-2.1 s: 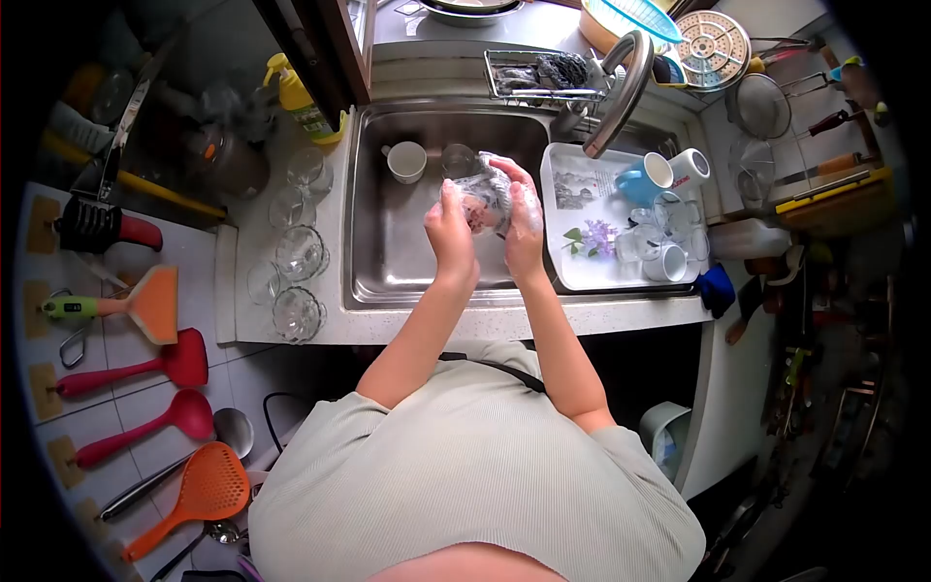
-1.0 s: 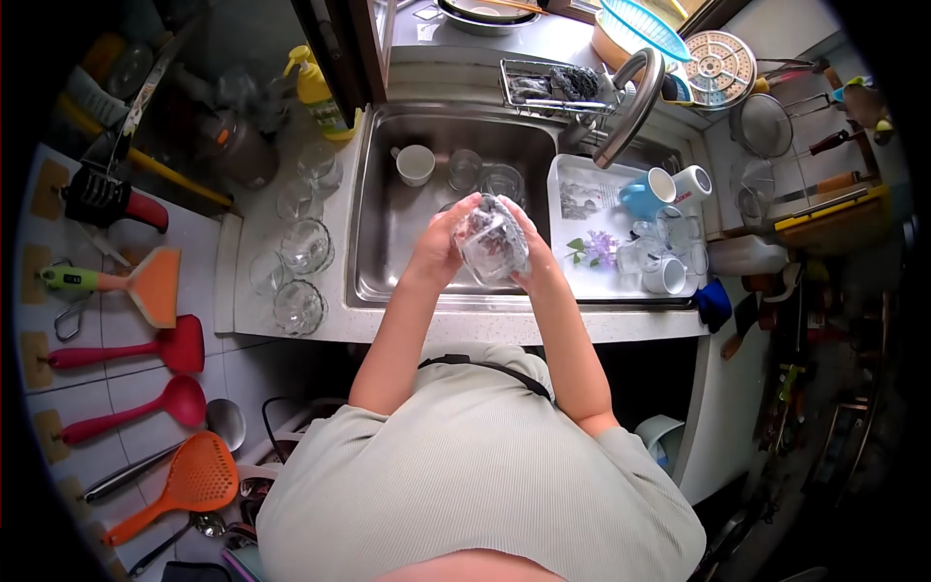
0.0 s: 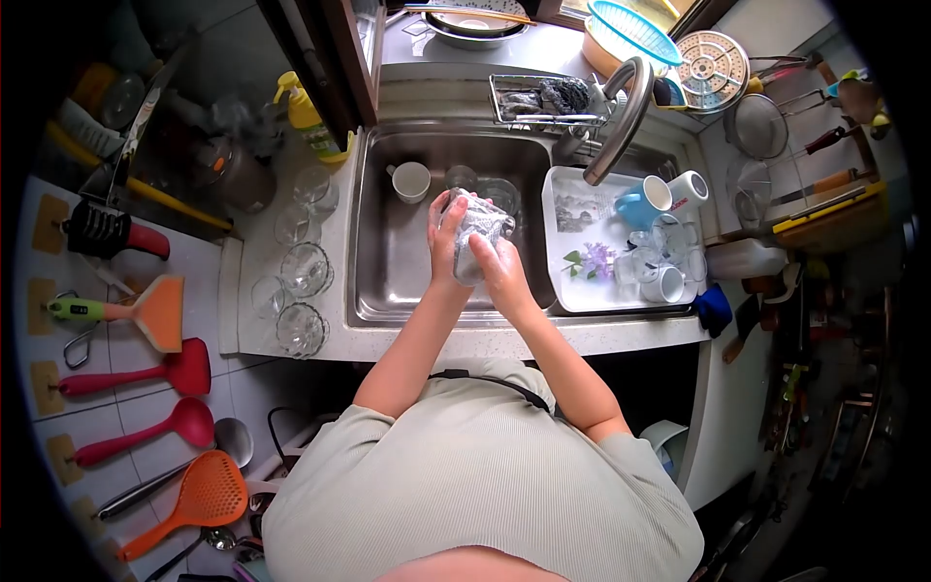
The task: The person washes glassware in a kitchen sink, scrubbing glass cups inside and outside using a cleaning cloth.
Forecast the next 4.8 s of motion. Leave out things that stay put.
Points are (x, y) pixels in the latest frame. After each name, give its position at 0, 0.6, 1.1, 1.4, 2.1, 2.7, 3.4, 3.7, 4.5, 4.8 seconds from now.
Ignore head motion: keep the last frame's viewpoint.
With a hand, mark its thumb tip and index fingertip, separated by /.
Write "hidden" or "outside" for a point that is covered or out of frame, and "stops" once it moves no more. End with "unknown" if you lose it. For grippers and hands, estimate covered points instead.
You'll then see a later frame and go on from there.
clear glass cup: (474, 227) (460, 249) (454, 222) (444, 236) (460, 232) (503, 207) (595, 247) (614, 265) (625, 251) (633, 260)
gray cleaning cloth: (480, 237) (467, 258) (481, 242) (460, 265) (479, 253) (524, 237) (622, 256) (634, 257) (628, 237) (645, 241)
left hand: (460, 202)/(459, 193) (450, 224)/(449, 223) (452, 214)/(454, 204) (446, 224)/(448, 220) (468, 225)/(451, 200) (530, 216)/(495, 175) (607, 274)/(600, 249) (623, 288)/(608, 255) (637, 269)/(626, 211) (640, 284)/(631, 261)
right hand: (471, 241)/(460, 238) (468, 298)/(463, 278) (479, 233)/(463, 229) (449, 279)/(443, 269) (504, 231)/(475, 223) (551, 207)/(523, 204) (611, 257)/(606, 264) (630, 259)/(624, 267) (625, 239)/(624, 248) (643, 232)/(631, 248)

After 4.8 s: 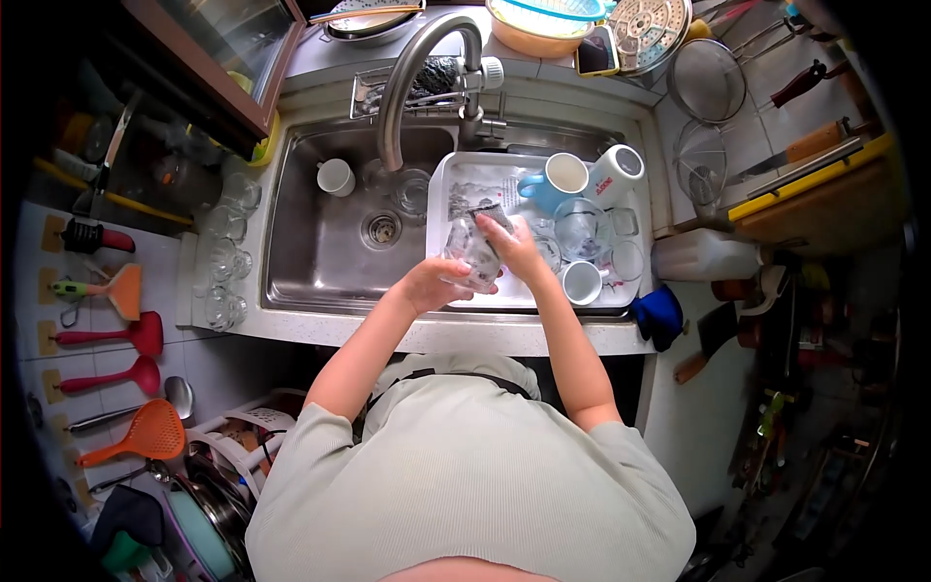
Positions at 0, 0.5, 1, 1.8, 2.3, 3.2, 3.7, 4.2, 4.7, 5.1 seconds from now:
clear glass cup: (470, 250) (470, 228) (469, 186) (504, 164) (513, 166) stops
gray cleaning cloth: (490, 227) (488, 208) (467, 174) (489, 172) (500, 170) (471, 220) (411, 254) (375, 246) (394, 220) (391, 209)
left hand: (467, 279)/(489, 252) (461, 253)/(476, 212) (487, 204)/(462, 167) (501, 187)/(491, 155) (506, 194)/(498, 157) (454, 232)/(451, 212) (394, 256)/(395, 244) (363, 241)/(369, 239) (385, 208)/(388, 209) (403, 195)/(401, 199)
right hand: (481, 217)/(475, 237) (477, 209)/(472, 216) (461, 184)/(480, 183) (506, 182)/(508, 181) (503, 181)/(516, 177) (465, 231)/(478, 238) (404, 258)/(423, 269) (362, 249)/(378, 257) (382, 218)/(398, 231) (380, 208)/(395, 223)

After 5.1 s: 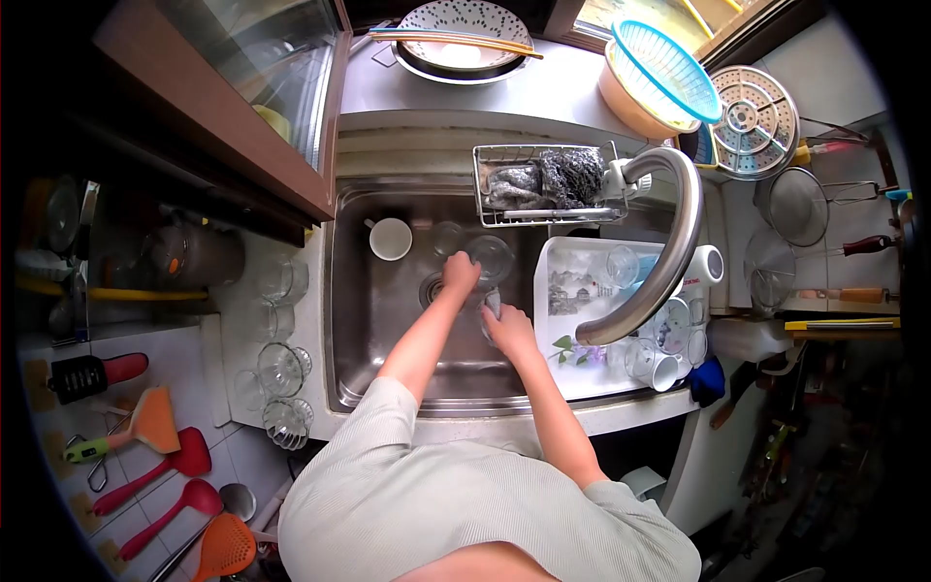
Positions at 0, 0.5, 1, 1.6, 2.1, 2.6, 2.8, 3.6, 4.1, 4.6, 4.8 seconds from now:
gray cleaning cloth: (492, 306) (497, 306) (482, 313) (519, 290) (502, 313) (456, 379) (463, 404) (505, 325) (456, 352) (444, 344) (454, 346)
square-based clear glass mug: (490, 259) (489, 263) (481, 257) (473, 265) (477, 328) (466, 386) (480, 404) (484, 363) (455, 358) (445, 372) (448, 364)
left hand: (475, 265)/(470, 267) (469, 264)/(469, 264) (471, 265)/(478, 269) (467, 286)/(479, 288) (472, 341)/(487, 329) (457, 356)/(463, 372) (465, 369)/(464, 386) (485, 368)/(496, 353) (485, 365)/(438, 312) (444, 378)/(456, 346) (472, 377)/(437, 321)
right hand: (483, 308)/(493, 319) (489, 309)/(502, 322) (476, 310)/(486, 320) (518, 294)/(518, 301) (528, 320)/(503, 299) (483, 401)/(453, 379) (479, 410)/(460, 389) (514, 313)/(497, 315) (448, 350)/(461, 338) (426, 350)/(439, 337) (433, 353)/(443, 338)

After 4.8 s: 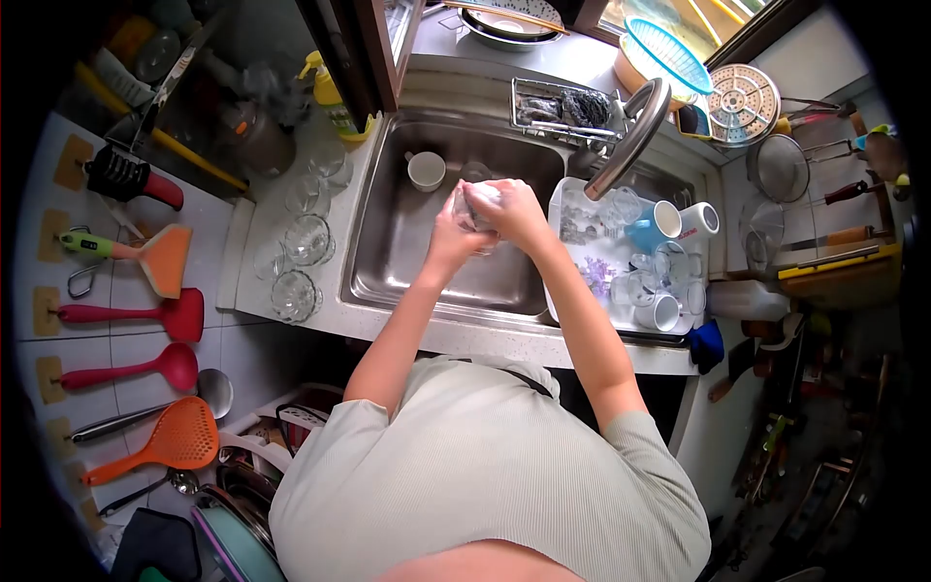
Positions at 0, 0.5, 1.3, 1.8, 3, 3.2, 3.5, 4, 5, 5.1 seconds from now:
gray cleaning cloth: (483, 196) (475, 210) (482, 208) (509, 200) (510, 196) (488, 206) (505, 203) (477, 207) (516, 210) (511, 215)
square-based clear glass mug: (474, 215) (480, 239) (478, 234) (489, 237) (501, 216) (489, 227) (499, 234) (479, 223) (509, 242) (510, 246)
left hand: (494, 231)/(469, 188) (497, 248)/(492, 223) (495, 242)/(495, 221) (496, 258)/(504, 239) (521, 241)/(504, 202) (517, 243)/(506, 218) (517, 242)/(507, 212) (514, 244)/(479, 195) (487, 218)/(491, 211) (492, 217)/(489, 222)
right hand: (466, 192)/(474, 195) (466, 207)/(482, 210) (469, 202)/(479, 212) (491, 193)/(481, 205) (499, 183)/(505, 198) (476, 200)/(490, 208) (488, 198)/(495, 209) (466, 203)/(480, 205) (516, 184)/(502, 197) (510, 194)/(496, 206)

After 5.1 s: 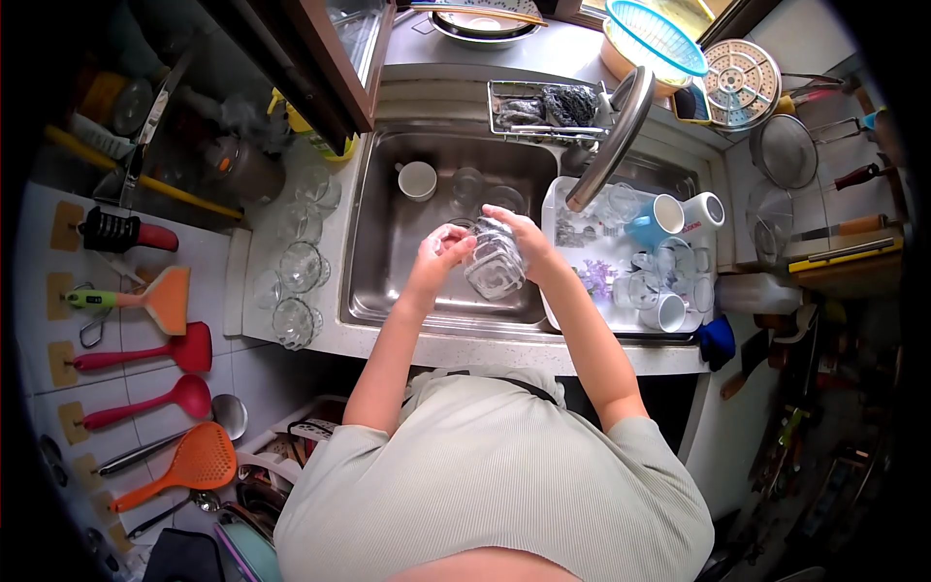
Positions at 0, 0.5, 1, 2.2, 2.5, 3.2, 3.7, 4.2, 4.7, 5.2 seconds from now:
gray cleaning cloth: (493, 231) (510, 231) (466, 232) (506, 229) (490, 226) (485, 249) (472, 231) (459, 225) (467, 227) (469, 244)
square-based clear glass mug: (493, 265) (490, 263) (484, 258) (481, 226) (479, 236) (477, 260) (459, 245) (451, 251) (440, 246) (437, 241)
left hand: (470, 238)/(470, 241) (477, 235)/(495, 259) (464, 235)/(477, 254) (437, 226)/(471, 223) (444, 229)/(471, 232) (442, 242)/(477, 265) (426, 241)/(466, 247) (417, 246)/(458, 254) (405, 238)/(445, 241) (393, 237)/(428, 236)
right hand: (490, 209)/(477, 223) (519, 209)/(490, 217) (476, 234)/(472, 229) (487, 254)/(527, 211) (469, 259)/(466, 229) (484, 224)/(447, 231) (487, 225)/(468, 205) (470, 227)/(460, 198) (474, 243)/(466, 216) (475, 271)/(462, 240)

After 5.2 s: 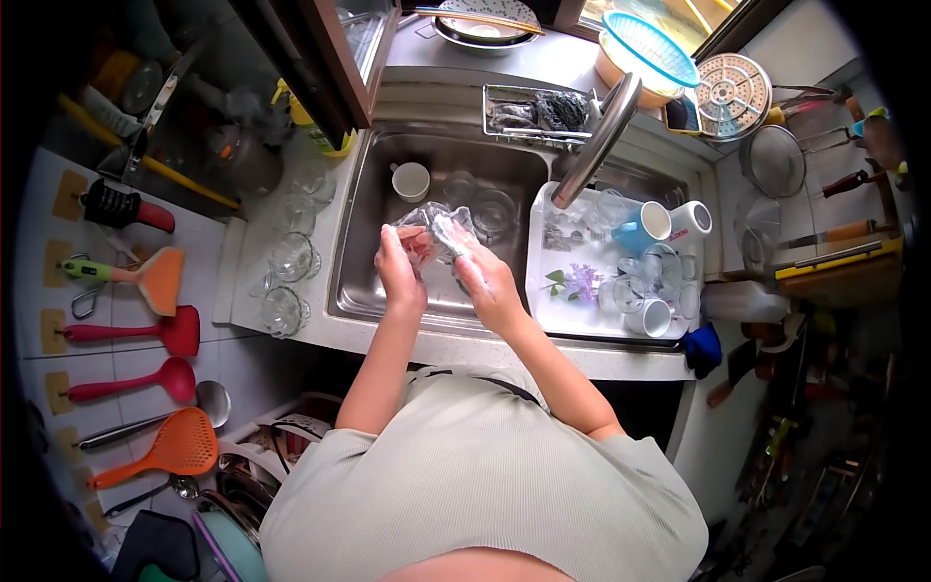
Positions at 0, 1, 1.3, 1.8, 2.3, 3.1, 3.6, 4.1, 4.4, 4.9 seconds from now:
gray cleaning cloth: (457, 236) (470, 236) (474, 219) (491, 262) (494, 266) (506, 250) (470, 254) (458, 255) (461, 252) (471, 256)
square-based clear glass mug: (426, 234) (439, 234) (458, 243) (482, 273) (487, 280) (464, 250) (456, 242) (448, 232) (451, 225) (458, 230)
left hand: (384, 228)/(418, 229) (393, 226)/(429, 232) (429, 234)/(455, 245) (461, 245)/(476, 278) (454, 247)/(470, 248) (444, 232)/(458, 230) (447, 230)/(465, 219) (451, 224)/(448, 202) (457, 215)/(444, 196) (461, 219)/(466, 209)
right hand: (461, 261)/(450, 232) (482, 265)/(471, 233) (460, 257)/(450, 226) (481, 237)/(445, 240) (504, 240)/(497, 236) (513, 237)/(517, 235) (480, 261)/(477, 252) (468, 282)/(452, 225) (480, 276)/(451, 226) (490, 280)/(461, 230)

